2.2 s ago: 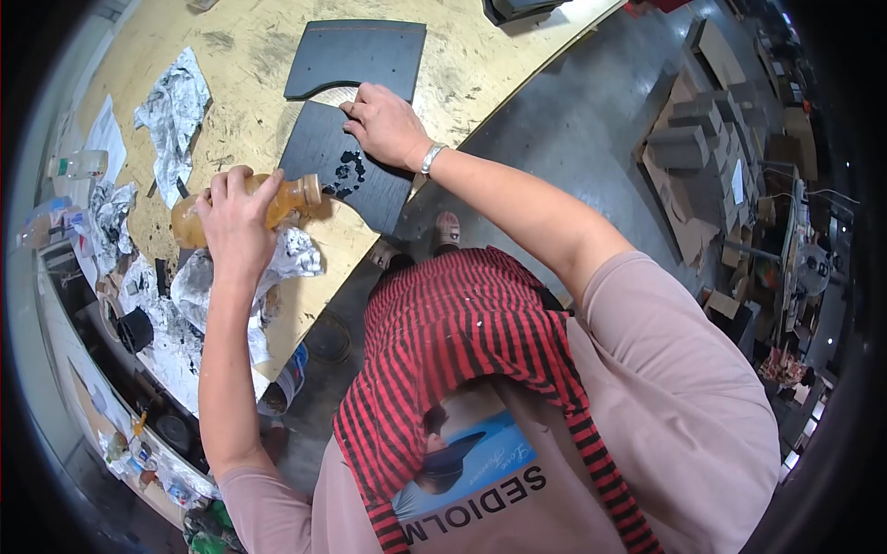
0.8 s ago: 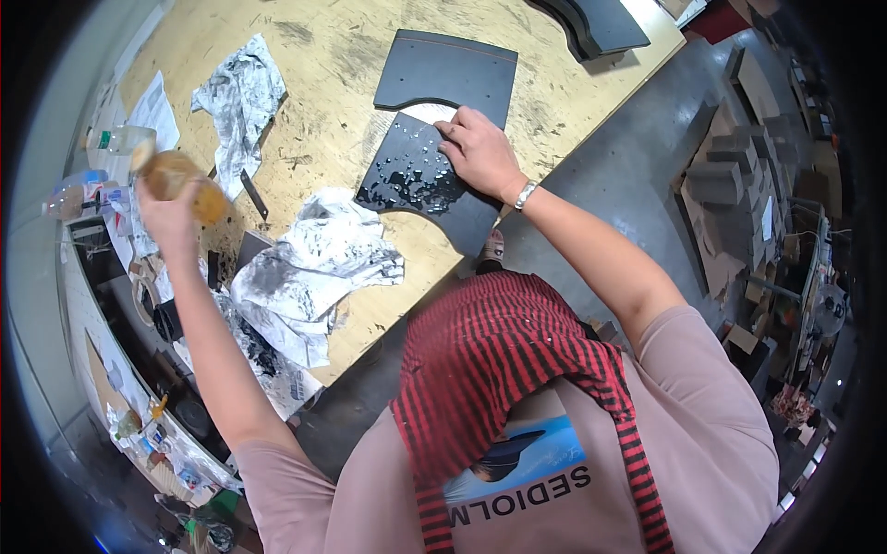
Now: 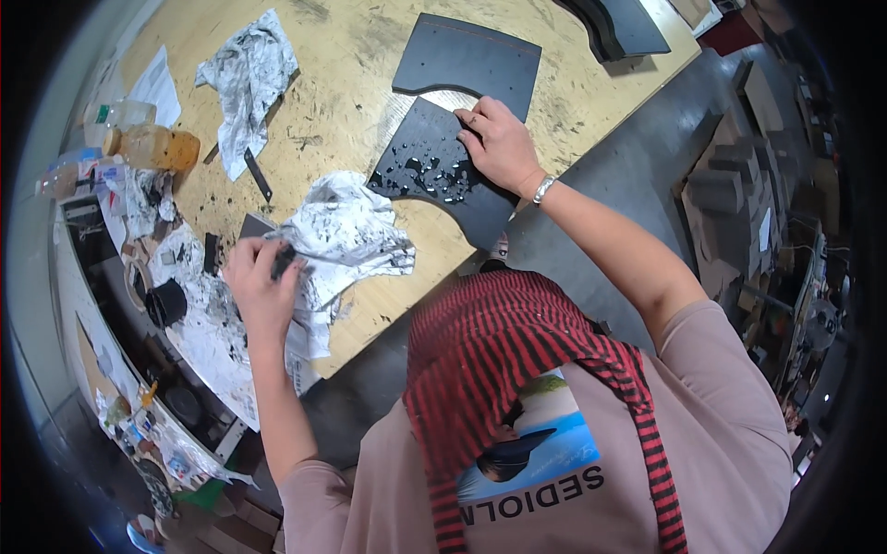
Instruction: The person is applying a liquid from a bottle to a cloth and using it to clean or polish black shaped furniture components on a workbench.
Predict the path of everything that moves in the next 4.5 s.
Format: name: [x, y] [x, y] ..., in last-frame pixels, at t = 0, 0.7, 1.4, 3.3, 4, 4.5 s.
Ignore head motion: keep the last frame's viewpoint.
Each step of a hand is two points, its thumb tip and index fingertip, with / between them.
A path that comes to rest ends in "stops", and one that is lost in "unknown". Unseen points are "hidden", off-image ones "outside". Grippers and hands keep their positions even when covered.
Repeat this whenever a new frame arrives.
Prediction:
stained white cloth: [337, 249] [332, 258] [327, 306] [370, 268] [380, 251] [364, 268]
black panel with curved cutout: [443, 169] [429, 169] [468, 178] [453, 166] [452, 162] [453, 182]
left hand: [295, 265]/[283, 248] [300, 300]/[274, 288] [261, 333]/[267, 315] [447, 206]/[456, 172] [448, 176]/[453, 144] [399, 203]/[399, 166]
right hand: [464, 134]/[460, 116] [450, 131]/[450, 119] [400, 323]/[385, 278] [482, 148]/[487, 148] [482, 149]/[486, 149] [477, 153]/[480, 150]

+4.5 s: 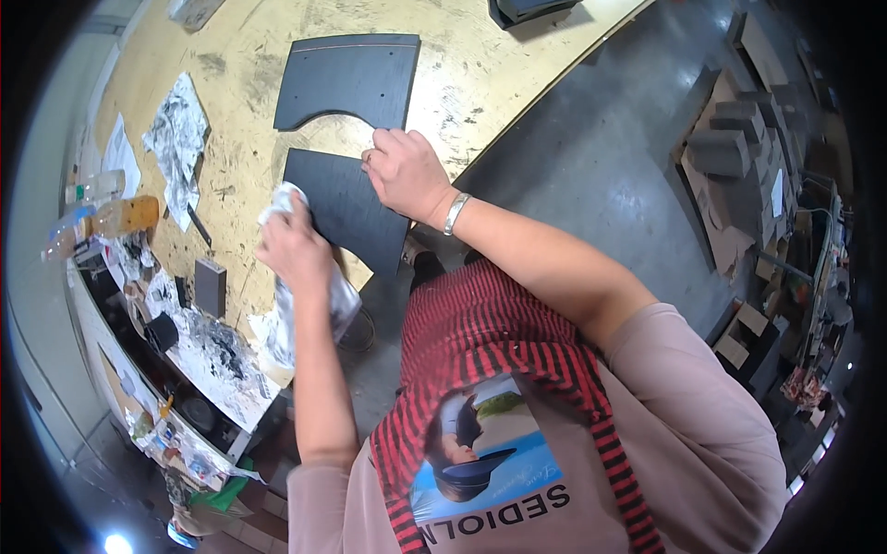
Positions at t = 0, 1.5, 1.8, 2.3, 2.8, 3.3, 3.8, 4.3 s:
stained white cloth: [302, 288] [301, 313] [303, 309] [312, 290] [310, 290] [319, 283] [348, 247] [350, 268]
black panel with curved cutout: [346, 205] [341, 193] [332, 189] [332, 191] [334, 189] [333, 185] [339, 195] [348, 183]
left hand: [314, 228]/[306, 194] [313, 244]/[301, 221] [349, 244]/[344, 213] [334, 214]/[336, 183] [344, 216]/[341, 185] [354, 210]/[359, 179] [331, 175]/[329, 147] [323, 205]/[319, 174]

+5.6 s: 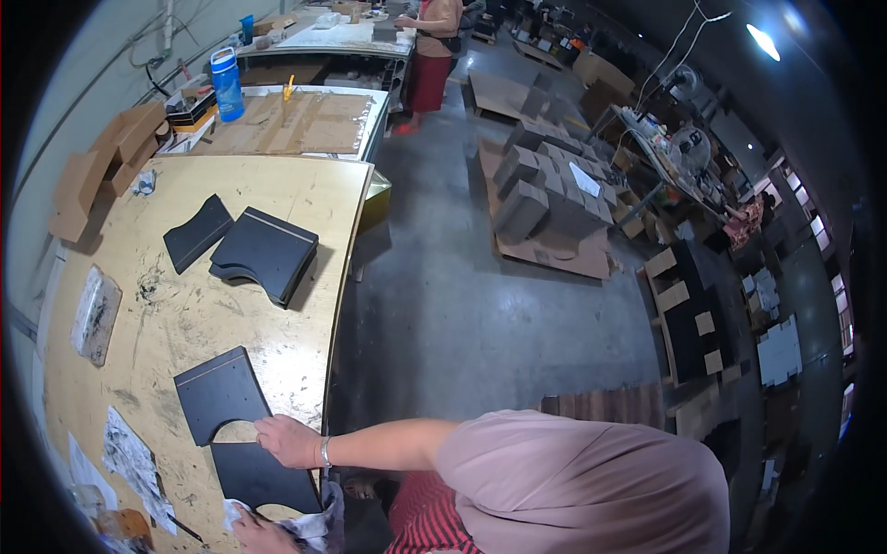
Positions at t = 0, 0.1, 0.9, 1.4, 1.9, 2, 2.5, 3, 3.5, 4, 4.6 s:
stained white cloth: [298, 526] [303, 527] [286, 490] [289, 478] [244, 452] [252, 457] [273, 468] [294, 478] [317, 490] [330, 494] [332, 495]
black panel with curved cutout: [263, 475] [263, 477] [256, 475] [251, 474] [272, 463] [266, 459] [256, 457] [254, 456] [265, 461] stops
left hand: [251, 510]/[237, 505] [251, 509]/[238, 503] [290, 482]/[272, 471] [307, 484]/[285, 466] [280, 476]/[255, 454] [297, 485]/[272, 464] [268, 489]/[242, 465] [251, 475]/[222, 458] [263, 488]/[238, 469] [277, 487]/[250, 468] [255, 499]/[238, 485]

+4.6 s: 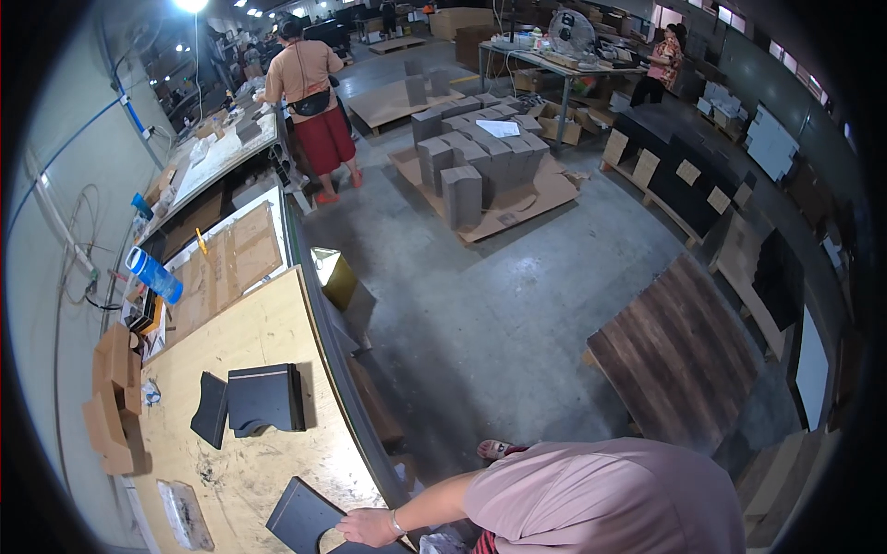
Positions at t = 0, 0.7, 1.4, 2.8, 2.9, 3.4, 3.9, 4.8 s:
stained white cloth: [441, 543] [441, 546] [439, 548] outside outside outside outside outside
black panel with curved cutout: [367, 547] [369, 551] outside outside outside stops
right hand: [358, 539]/[359, 535] [358, 540]/[360, 535] [361, 539]/[361, 535] outside outside outside outside outside

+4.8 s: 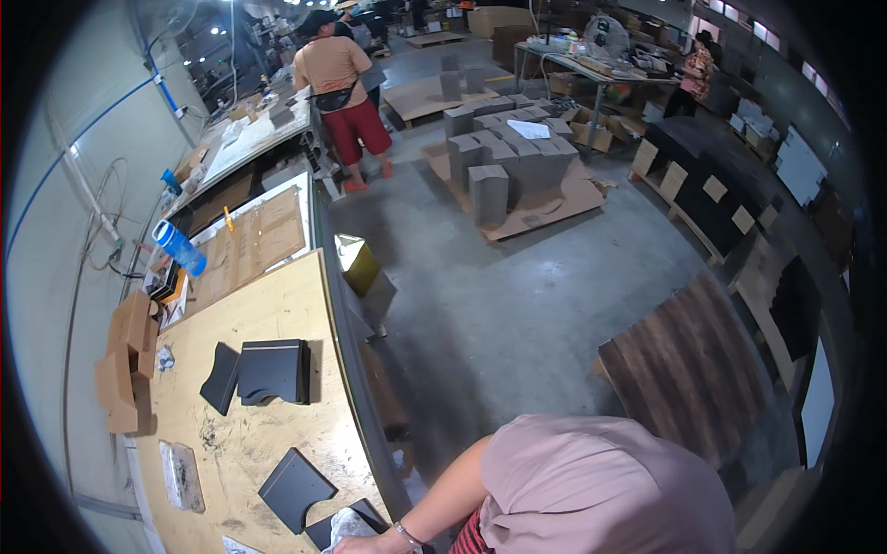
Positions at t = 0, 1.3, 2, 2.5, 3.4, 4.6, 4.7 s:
stained white cloth: [352, 529] outside outside outside outside outside outside
right hand: outside outside outside outside [288, 528]/[280, 532] [357, 532]/[355, 528] [356, 532]/[355, 529]

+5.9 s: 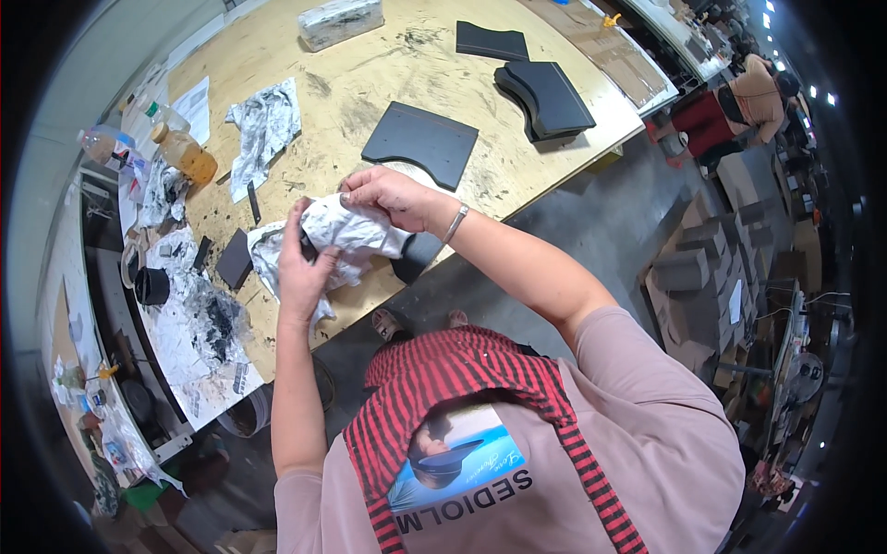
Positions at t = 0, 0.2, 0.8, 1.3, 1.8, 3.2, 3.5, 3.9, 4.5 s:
plastic bottle of amber liquid: [186, 154] [186, 154] [186, 154] [209, 161] [312, 168] [315, 171] [227, 165] [180, 182] [183, 182]
stained white cloth: [330, 242] [327, 248] [287, 284] [273, 267] [308, 249] [310, 262] [299, 267] [293, 275] [325, 260]
black panel with curved cutout: [412, 249] [412, 249] [412, 249] [412, 249] [412, 249] [412, 249] [412, 249] [412, 249] [396, 228]
left hand: [337, 241]/[308, 205] [323, 249]/[320, 233] [269, 292]/[268, 276] [245, 256]/[241, 242] [261, 234]/[270, 219] [268, 257]/[278, 238] [260, 266]/[269, 248] [252, 281]/[258, 264] [381, 250]/[388, 219]
right hand: [342, 202]/[343, 207] [321, 198]/[320, 202] [192, 171]/[208, 121] [220, 181]/[209, 144] [330, 172]/[307, 157] [345, 175]/[328, 156] [254, 191]/[246, 144] [193, 203]/[192, 168] [442, 213]/[445, 203]

